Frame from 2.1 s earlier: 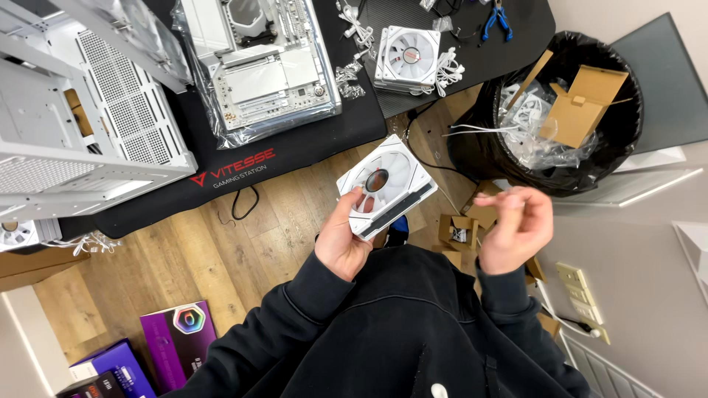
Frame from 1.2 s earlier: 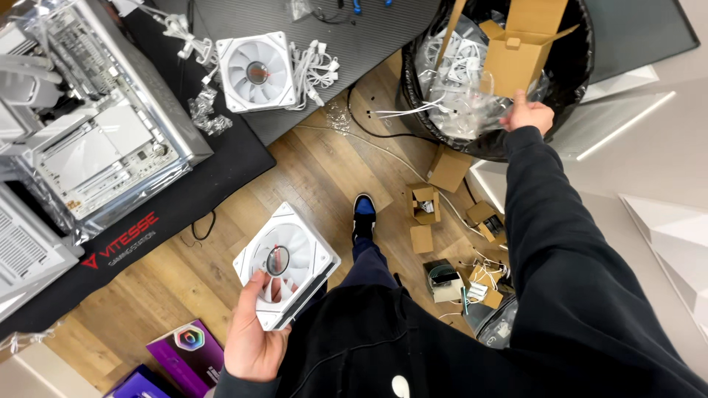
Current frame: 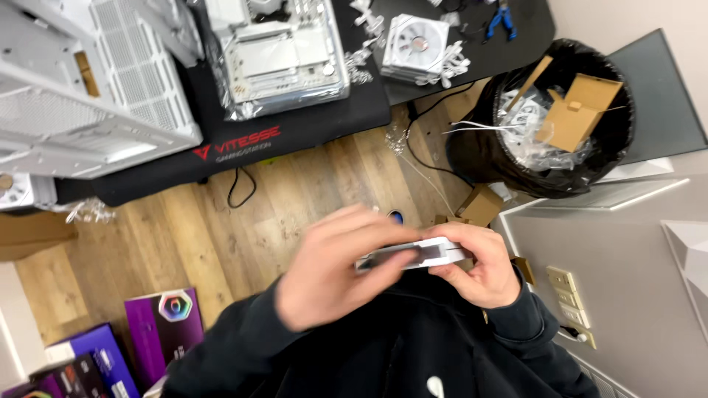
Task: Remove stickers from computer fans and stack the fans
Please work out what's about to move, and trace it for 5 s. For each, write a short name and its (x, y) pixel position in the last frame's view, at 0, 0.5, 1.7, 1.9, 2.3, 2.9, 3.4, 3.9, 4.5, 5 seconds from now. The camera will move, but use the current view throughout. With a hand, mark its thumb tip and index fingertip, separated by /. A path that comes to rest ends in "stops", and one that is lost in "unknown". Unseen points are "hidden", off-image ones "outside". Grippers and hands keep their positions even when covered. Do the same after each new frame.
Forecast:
white computer fan: (412, 254) (396, 254) (463, 229) (502, 259) (542, 337) (595, 239) (497, 183) (426, 201) (412, 200) (416, 202)
left hand: (410, 252)/(425, 240) (394, 252)/(395, 245) (288, 152)/(285, 156) (402, 178)/(393, 180) (566, 115)/(561, 117) (610, 243)/(600, 227) (495, 145)/(485, 167) (423, 167)/(414, 183) (404, 166)/(397, 186) (413, 183)/(398, 189)
right hand: (429, 268)/(427, 238) (393, 267)/(390, 240) (481, 241)/(489, 223) (519, 274)/(531, 261) (559, 350)/(568, 349) (583, 246)/(600, 240) (550, 187)/(552, 165) (483, 190)/(477, 175) (479, 202)/(478, 189) (486, 198)/(485, 203)

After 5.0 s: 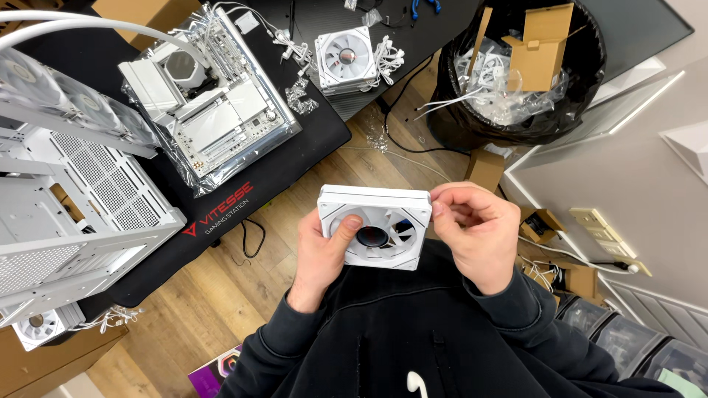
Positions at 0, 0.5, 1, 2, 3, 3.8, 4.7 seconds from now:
white computer fan: (374, 227) (354, 214) (357, 239) (284, 291) outside outside outside
left hand: (363, 210)/(353, 220) (331, 192)/(336, 203) (336, 229)/(336, 231) (282, 326)/(267, 312) outside outside outside
right hand: (434, 203)/(435, 208) (530, 148)/(530, 148) (549, 97)/(546, 99) (330, 297)/(310, 263) outside/(177, 362) outside/(186, 364) outside/(173, 374)

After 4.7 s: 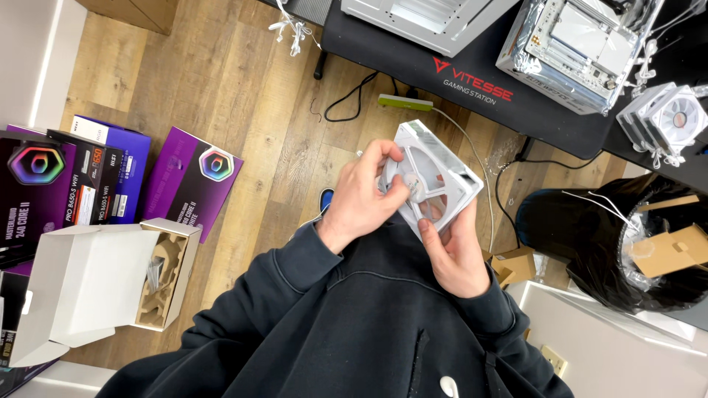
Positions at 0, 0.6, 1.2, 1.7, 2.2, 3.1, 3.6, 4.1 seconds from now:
white computer fan: (431, 180) (432, 164) (417, 155) (427, 165) (426, 142) (427, 171) (437, 167) (440, 172)
small round white sticker: (415, 187) (406, 171) (399, 162) (292, 143) (370, 192) hidden hidden hidden
left hand: (401, 185)/(397, 158) (417, 177)/(408, 163) (391, 165)/(385, 165) (297, 148)/(292, 150) (405, 203)/(390, 206) (406, 195)/(365, 222) (414, 189)/(380, 220) (411, 196)/(377, 228)
right hand: (422, 220)/(466, 169) (417, 204)/(454, 159) (409, 196)/(434, 152) (430, 195)/(463, 147) (431, 187)/(451, 152) (445, 175)/(445, 177) (427, 213)/(424, 220) (434, 186)/(444, 180)

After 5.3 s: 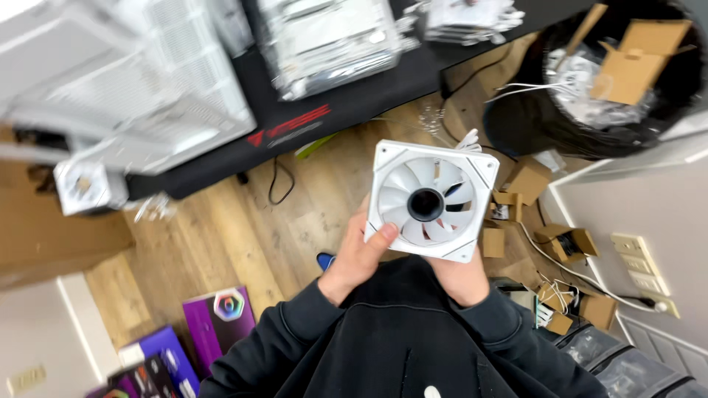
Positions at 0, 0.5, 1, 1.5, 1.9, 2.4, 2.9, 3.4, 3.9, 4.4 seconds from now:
white computer fan: (429, 201) (641, 88) outside (677, 225) (651, 174) (344, 250) (48, 314) outside outside outside
white computer fan: (83, 186) (83, 186) (83, 186) (83, 186) (83, 186) (83, 186) (83, 186) (83, 186) (109, 177) outside
left hand: (403, 218)/(406, 221) (626, 107)/(628, 127) (666, 86)/(669, 81) (656, 71)/(630, 66) (655, 59)/(648, 60) (316, 249)/(312, 216) (60, 324)/(68, 334) outside outside outside
right hand: (422, 207)/(421, 203) (614, 143)/(631, 156) outside outside/(697, 239) (698, 186)/(670, 186) (343, 204)/(353, 226) (127, 226)/(140, 231) (112, 183)/(141, 179) (137, 190)/(157, 187) (34, 220)/(21, 209)

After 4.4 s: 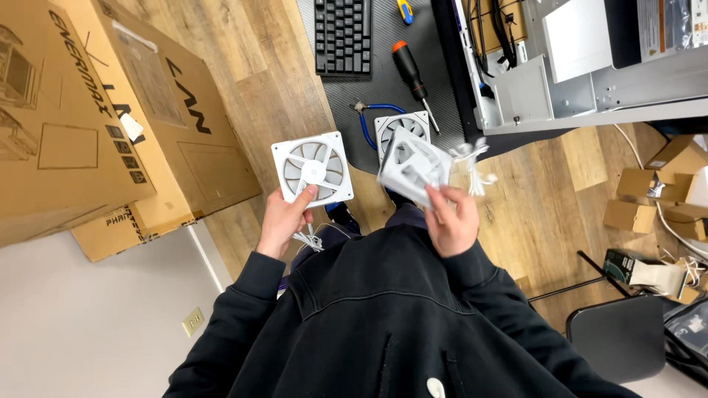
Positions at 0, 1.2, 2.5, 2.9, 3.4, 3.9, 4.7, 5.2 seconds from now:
white computer fan: (312, 170) (351, 157) (337, 163) (268, 123) (303, 151) (379, 155) (387, 150) (387, 150)
white computer fan: (415, 167) (391, 177) (374, 184) (279, 170) (313, 186) (407, 160) (411, 155) (411, 155)
white computer fan: (400, 128) (400, 128) (400, 128) (400, 128) (427, 178) (511, 240) (462, 209) (435, 180)
left hand: (317, 184)/(309, 197) (343, 169)/(364, 186) (368, 204)/(365, 184) (270, 199)/(268, 161) (298, 213)/(298, 188) (395, 174)/(386, 173) (406, 189)/(418, 207) (411, 207)/(411, 179)
right hand: (427, 197)/(431, 186) (405, 216)/(401, 211) (375, 248)/(367, 235) (431, 169)/(444, 168) (440, 191)/(451, 191) (528, 265)/(544, 262) (462, 245)/(469, 241) (463, 222)/(441, 203)

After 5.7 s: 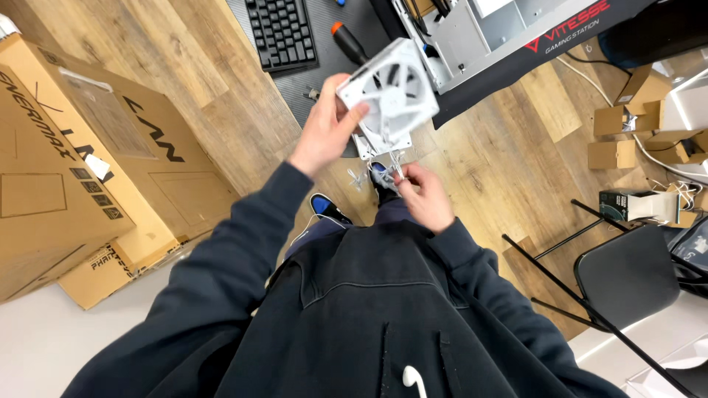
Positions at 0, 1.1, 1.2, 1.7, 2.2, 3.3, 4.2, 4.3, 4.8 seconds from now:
white computer fan: (389, 97) (380, 125) (379, 123) (378, 124) (368, 120) (384, 117) hidden hidden hidden
left hand: (367, 106)/(355, 80) (361, 117)/(352, 100) (357, 114)/(341, 95) (368, 139)/(362, 145) (381, 140)/(355, 148) (493, 181)/(486, 186) outside outside outside
right hand: (396, 182)/(391, 184) (405, 169)/(407, 161) (414, 154)/(418, 147) (407, 126)/(404, 122) (397, 118)/(397, 117) outside outside outside outside

